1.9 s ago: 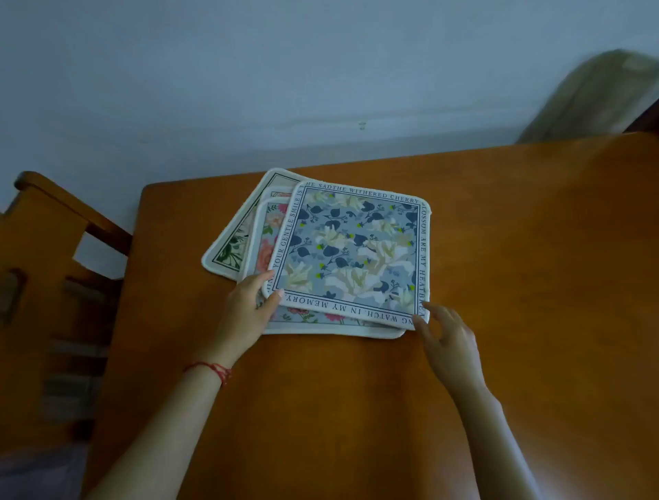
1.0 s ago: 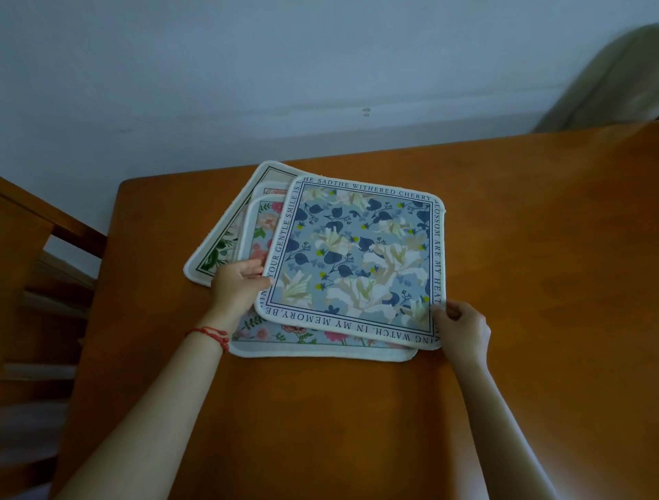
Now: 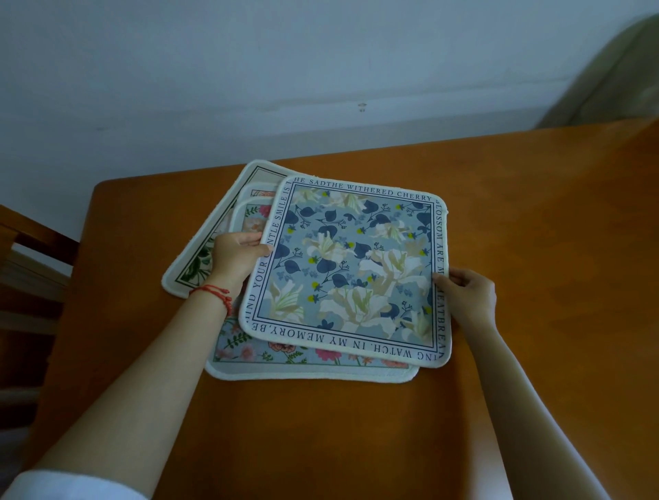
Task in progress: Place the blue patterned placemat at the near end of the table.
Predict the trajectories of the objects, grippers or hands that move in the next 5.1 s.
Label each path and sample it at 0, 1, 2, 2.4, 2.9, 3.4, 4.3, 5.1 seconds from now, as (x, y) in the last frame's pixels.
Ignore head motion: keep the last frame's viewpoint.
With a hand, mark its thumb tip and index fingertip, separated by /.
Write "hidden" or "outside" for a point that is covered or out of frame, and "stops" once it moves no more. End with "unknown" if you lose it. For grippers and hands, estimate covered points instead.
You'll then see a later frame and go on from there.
blue floral placemat with lettered border: (350, 265) (327, 326) outside hidden hidden hidden outside outside
left hand: (271, 250)/(264, 235) (206, 315)/(204, 291) outside outside unknown
right hand: (435, 271)/(438, 267) (447, 319)/(452, 312) outside outside outside outside outside outside

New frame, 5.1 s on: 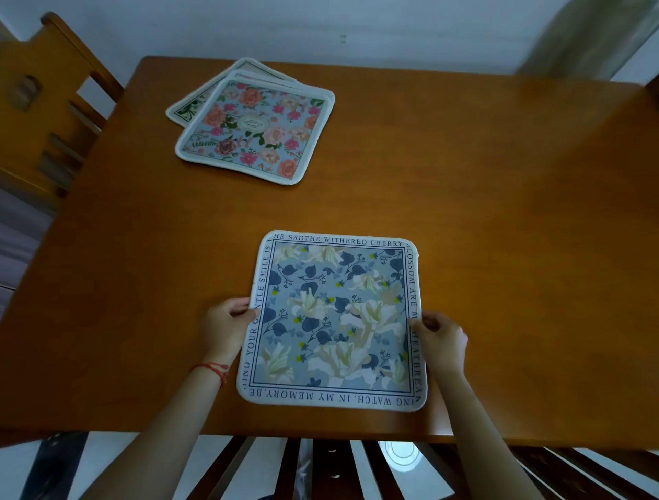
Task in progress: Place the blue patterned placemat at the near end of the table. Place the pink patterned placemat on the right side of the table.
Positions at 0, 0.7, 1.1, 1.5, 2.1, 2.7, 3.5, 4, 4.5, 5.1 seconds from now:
left hand: (256, 310)/(254, 301) (263, 309)/(257, 298) (260, 311)/(255, 300) (253, 313)/(249, 302) (253, 310)/(248, 300) (251, 323)/(247, 314) (142, 377)/(125, 344) outside outside outside
right hand: (414, 316)/(415, 312) (419, 313)/(420, 309) (417, 316)/(417, 312) (411, 317)/(411, 312) (411, 315)/(413, 312) (407, 327)/(409, 317) (222, 368)/(252, 331) outside outside outside

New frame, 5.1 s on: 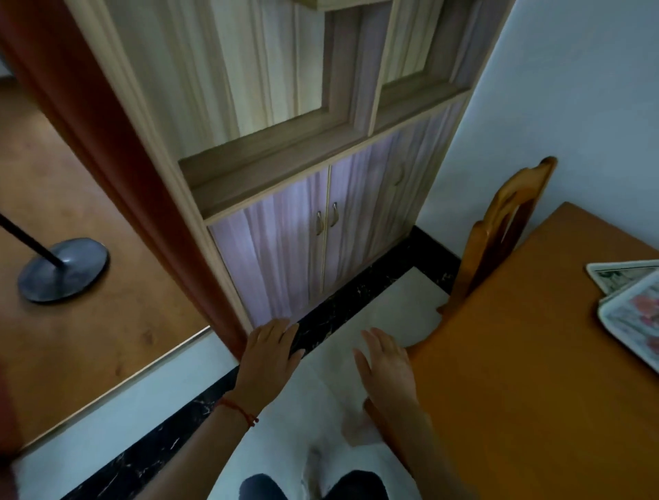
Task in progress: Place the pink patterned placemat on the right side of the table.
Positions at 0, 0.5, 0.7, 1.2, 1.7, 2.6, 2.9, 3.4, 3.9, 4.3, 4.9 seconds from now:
pink rose placemat with light blue background: (636, 320) (636, 320) (636, 320) (636, 320) (636, 320) (636, 320) (636, 320) (636, 320) (636, 320) (636, 320) outside
left hand: (303, 336)/(292, 329) (341, 279)/(342, 267) (364, 260)/(363, 254) (449, 255)/(440, 261) (515, 276)/(510, 275) (584, 273)/(583, 274) (599, 276)/(596, 275) (658, 272)/outside outside outside outside
right hand: (359, 338)/(363, 343) (394, 279)/(394, 291) (400, 282)/(408, 287) (467, 289)/(482, 294) (550, 296)/(547, 317) (613, 305)/(615, 326) (625, 314)/(627, 332) (639, 317)/outside (641, 343)/(653, 368) (638, 349)/(648, 364) (633, 351)/(642, 367)

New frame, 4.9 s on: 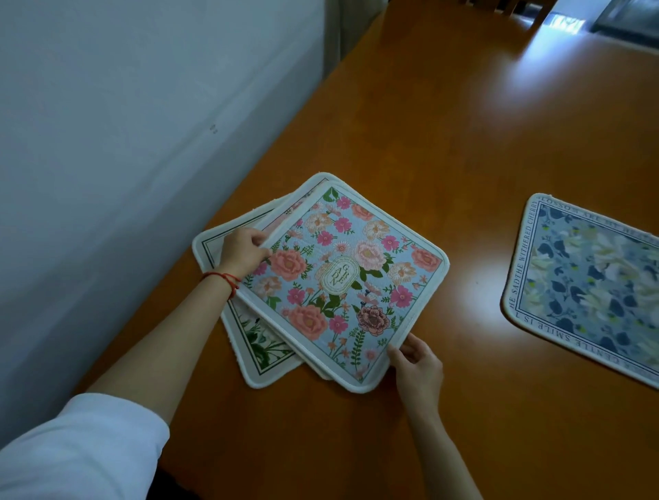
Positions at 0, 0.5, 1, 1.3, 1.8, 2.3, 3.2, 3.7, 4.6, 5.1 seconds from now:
pink rose placemat with light blue background: (342, 275) (350, 285) (355, 288) (362, 297) (390, 335) (481, 394) outside outside outside outside
left hand: (271, 250)/(262, 235) (275, 261)/(267, 248) (284, 270)/(277, 260) (289, 282)/(280, 271) (314, 313)/(304, 299) (396, 369)/(382, 352) (536, 444)/(525, 431) outside outside outside
right hand: (391, 343)/(399, 329) (407, 342)/(411, 335) (418, 332)/(423, 329) (429, 340)/(435, 335) (471, 383)/(474, 375) (579, 452)/(578, 441) outside outside outside outside

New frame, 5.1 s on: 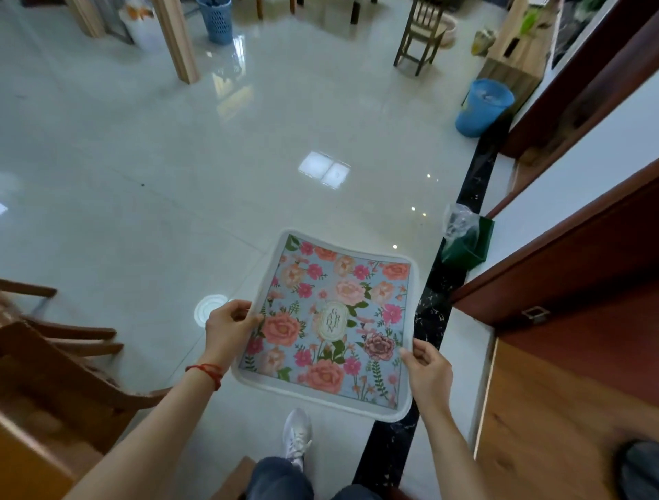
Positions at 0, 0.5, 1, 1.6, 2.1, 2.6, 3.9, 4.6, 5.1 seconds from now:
pink rose placemat with light blue background: (332, 322) (293, 260) (256, 225) (178, 195) (121, 151) (68, 103) outside outside outside
left hand: (263, 313)/(261, 308) (230, 275)/(224, 271) (205, 263)/(191, 268) (131, 240)/(123, 243) (76, 189)/(69, 195) (26, 139)/(20, 141) outside outside outside
right hand: (400, 347)/(403, 340) (358, 262)/(360, 257) (310, 200)/(308, 196) (230, 166)/(226, 164) (172, 124)/(167, 123) (118, 80)/(114, 78) outside outside outside

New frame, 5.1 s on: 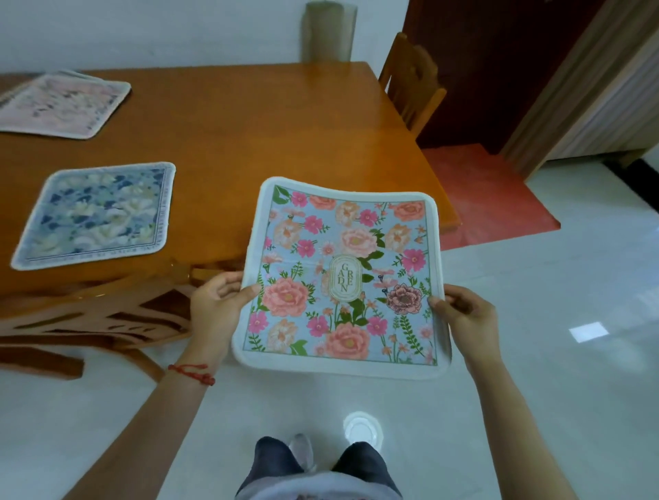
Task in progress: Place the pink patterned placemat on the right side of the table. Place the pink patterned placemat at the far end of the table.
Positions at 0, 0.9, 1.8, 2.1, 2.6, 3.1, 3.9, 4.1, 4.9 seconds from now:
pink rose placemat with light blue background: (345, 277) (298, 179) (285, 181) (284, 186) (278, 188) (278, 188) (277, 189) (277, 188) (277, 180)
left hand: (260, 287)/(254, 276) (233, 195)/(226, 189) (235, 193)/(232, 193) (233, 201)/(230, 202) (227, 202)/(221, 204) (227, 202)/(222, 204) (226, 204)/(221, 205) (227, 203)/(222, 205) (242, 204)/(231, 195)
right hand: (432, 300)/(431, 290) (363, 183)/(363, 178) (336, 183)/(335, 180) (335, 188)/(335, 186) (329, 190)/(330, 189) (329, 189)/(330, 189) (329, 190)/(330, 190) (328, 190)/(330, 190) (307, 187)/(308, 175)

